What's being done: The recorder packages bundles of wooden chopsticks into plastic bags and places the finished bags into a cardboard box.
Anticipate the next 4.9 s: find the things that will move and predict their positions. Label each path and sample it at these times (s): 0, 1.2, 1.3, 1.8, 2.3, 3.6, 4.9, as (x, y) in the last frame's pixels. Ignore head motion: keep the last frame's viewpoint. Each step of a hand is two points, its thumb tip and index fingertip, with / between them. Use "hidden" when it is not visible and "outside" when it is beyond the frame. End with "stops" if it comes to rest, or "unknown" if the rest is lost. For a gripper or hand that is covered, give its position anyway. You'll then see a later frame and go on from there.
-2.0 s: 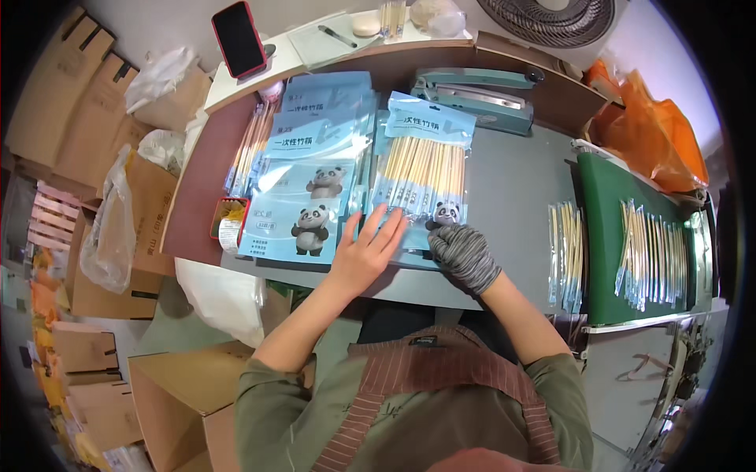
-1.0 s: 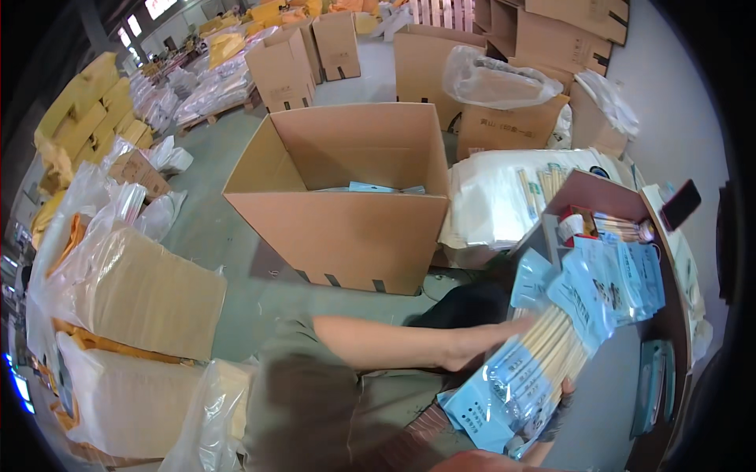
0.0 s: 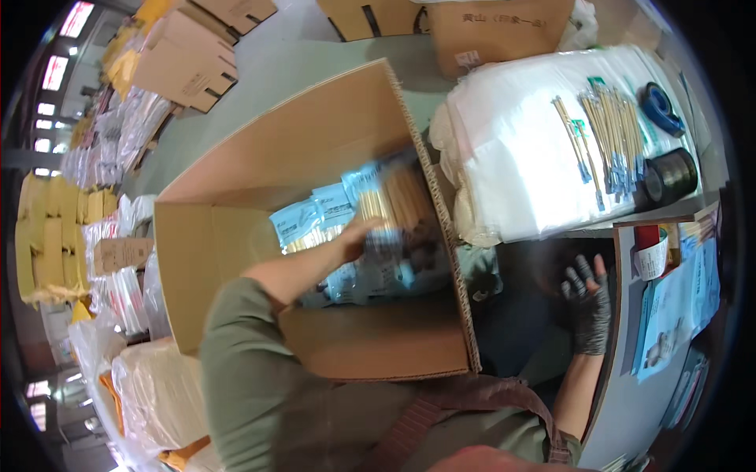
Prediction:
bundle of wrapped chopsticks: hidden outside outside (628, 426) (623, 439) stops
left hand: (386, 223)/(392, 218) (597, 463)/(620, 444) (594, 469)/(621, 450) (615, 408)/(645, 390) (610, 421)/(636, 413) (634, 418)/(649, 409) (629, 427)/(645, 417)
right hand: (596, 283)/(597, 257) (555, 471)/outside (556, 471)/outside (566, 465)/(583, 459) outside outside outside

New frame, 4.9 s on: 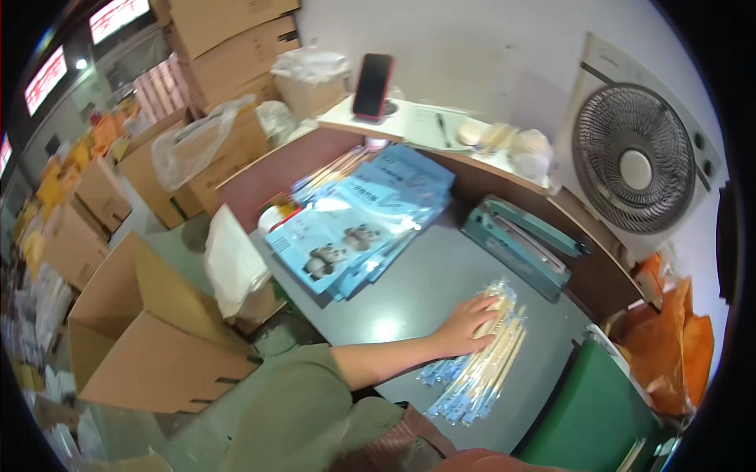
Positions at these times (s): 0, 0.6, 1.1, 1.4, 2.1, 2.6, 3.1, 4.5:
bundle of wrapped chopsticks: (482, 354) (493, 363) (473, 353) (536, 314) (438, 392) (402, 386) (399, 395) (414, 370)
blue panda plastic bag: (339, 227) (339, 227) (339, 227) (339, 227) (339, 227) (345, 230) (354, 213) (431, 332)
left hand: (492, 337)/(500, 312) (497, 329)/(499, 295) (502, 337)/(498, 311) (499, 372)/(521, 262) (434, 417)/(469, 393) (296, 264)/(301, 250) (330, 231)/(329, 231) (371, 371)/(397, 351)
right hand: outside (541, 388)/(557, 400) (495, 333)/(507, 326) (509, 348)/(571, 308) (474, 380)/(523, 336) (441, 353)/(432, 352) (441, 368)/(432, 363) (415, 411)/(436, 412)

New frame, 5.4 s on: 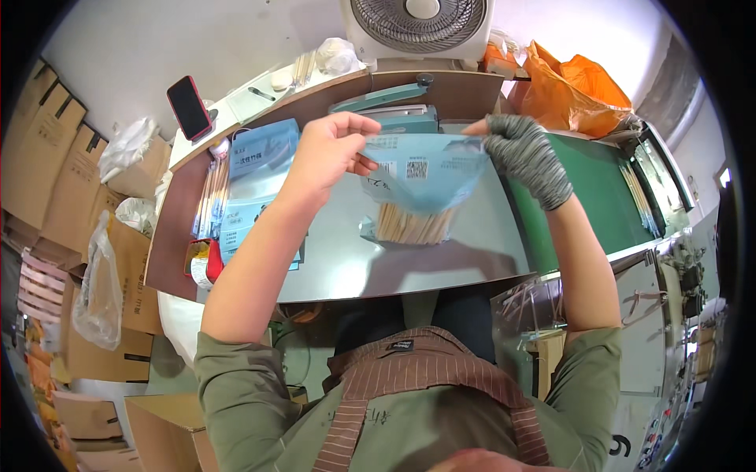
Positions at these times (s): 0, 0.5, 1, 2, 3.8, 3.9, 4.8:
bundle of wrapped chopsticks: (413, 219) (386, 206) (347, 160) (339, 196) (347, 194) stops
blue panda plastic bag: (419, 183) (391, 170) (347, 166) (343, 199) (353, 196) stops
left hand: (360, 144)/(377, 130) (332, 120)/(348, 113) (295, 201)/(312, 184) (398, 207)/(394, 183) (419, 225)/(424, 205) (417, 233)/(425, 209) (459, 275)/(464, 240)
right hand: (478, 138)/(469, 128) (420, 154)/(423, 132) (407, 186)/(395, 176) (400, 217)/(409, 195) (464, 315)/(463, 325) (526, 337)/(531, 342) (643, 333)/(648, 331)

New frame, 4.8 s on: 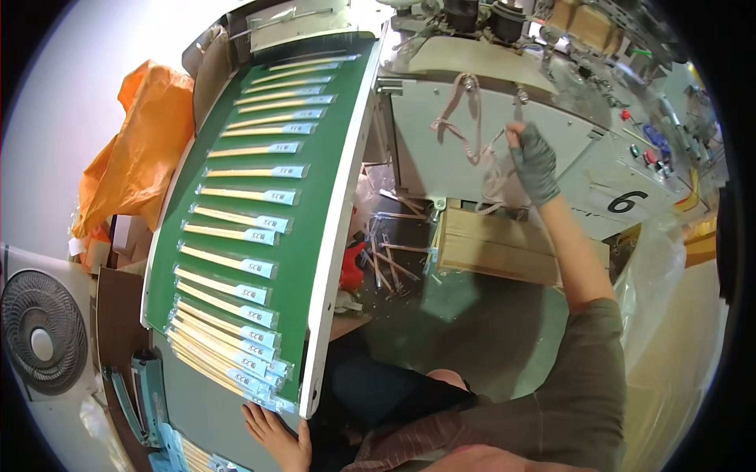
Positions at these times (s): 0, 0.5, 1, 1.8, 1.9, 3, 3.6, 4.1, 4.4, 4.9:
bundle of wrapped chopsticks: (230, 348) (230, 348) (230, 348) (227, 401) (227, 401) (212, 425) (201, 422) (190, 408) (194, 415) (196, 418)
pinkish strap loop: (502, 171) (493, 121) (501, 121) stops
left hand: (300, 420)/(261, 404) (271, 415)/(254, 404) (271, 397)/(249, 380) (220, 377)/(189, 380) (218, 377)/(188, 379) (211, 392)/(183, 399) (214, 415)/(192, 407) (211, 423)/(192, 414) (213, 420)/(193, 411) (213, 402)/(189, 398)
right hand: (510, 135)/(512, 124) (508, 68)/(510, 63) (296, 158)/(294, 129) (242, 337)/(252, 296) (239, 337)/(247, 297) (218, 335)/(184, 303) (366, 70)/(368, 67) (340, 44)/(344, 39) (300, 73)/(315, 62) (212, 366)/(188, 315)

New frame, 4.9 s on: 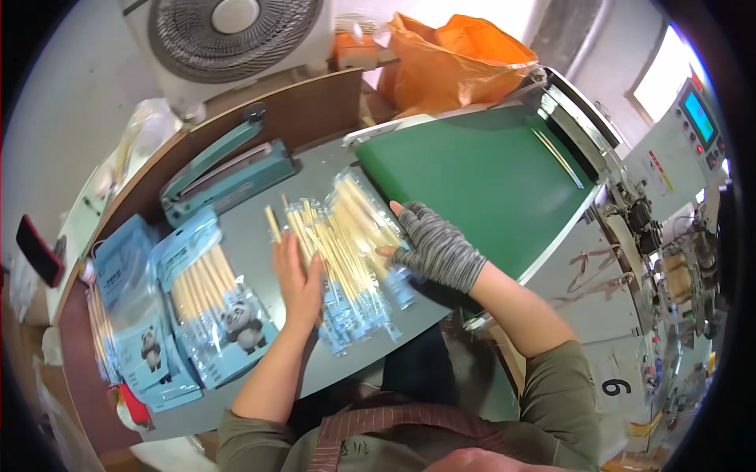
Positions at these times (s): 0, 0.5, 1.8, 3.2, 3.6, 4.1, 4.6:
bundle of wrapped chopsticks: (343, 262) (337, 271) (299, 209) (318, 399) (306, 395) (336, 398) (345, 391)
blue panda plastic bag: (136, 313) (136, 313) (136, 313) (135, 336) (137, 322) (111, 297) (235, 359)
left hand: (316, 261)/(292, 237) (325, 266)/(289, 241) (315, 278)/(215, 212) (153, 355)/(146, 358) (156, 348)/(151, 345) (113, 331)/(109, 320) (308, 339)/(302, 334)
right hand: (394, 244)/(409, 197) (550, 172)/(562, 162) (284, 257)/(284, 220) (282, 362)/(288, 367) (266, 360)/(272, 366) (307, 363)/(308, 366) (319, 344)/(316, 352)

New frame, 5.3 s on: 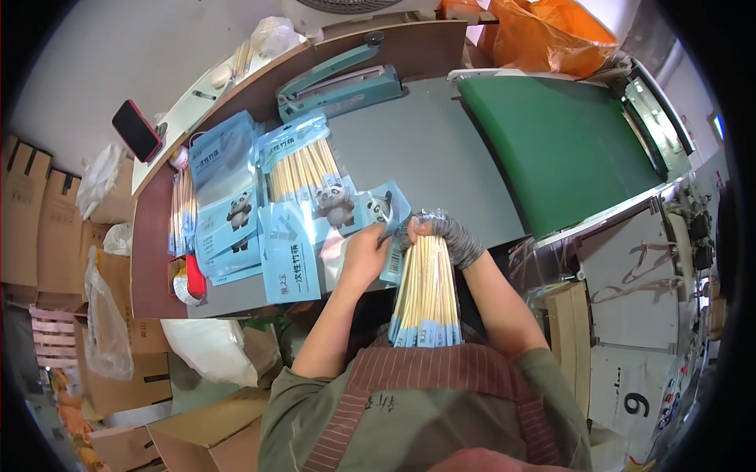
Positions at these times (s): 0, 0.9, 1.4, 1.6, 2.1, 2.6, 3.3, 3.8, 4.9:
blue panda plastic bag: (306, 179) (306, 179) (306, 179) (306, 179) (306, 179) (306, 179) (306, 179) (306, 179) (325, 341)
bundle of wrapped chopsticks: (426, 287) (450, 295) (418, 286) (419, 287) (423, 300) (403, 205) (408, 183) (281, 123) (371, 333)
blue panda plastic bag: (334, 242) (419, 165) (386, 171) (394, 166) (397, 248) (384, 169) (402, 137) (267, 119) (322, 434)
left hand: (387, 239)/(385, 233) (421, 224)/(428, 215) (386, 227)/(386, 219) (402, 233)/(403, 224) (391, 316)/(399, 310) (369, 212)/(368, 185) (309, 116)/(333, 85) (222, 141)/(242, 110) (428, 406)/(427, 388)
right hand: (426, 225)/(419, 237) (466, 247)/(455, 257) (398, 228)/(397, 235) (402, 226)/(400, 223) (431, 292)/(424, 268) (432, 212)/(456, 215) (510, 88)/(491, 83) (353, 88)/(325, 76) (300, 305)/(300, 335)

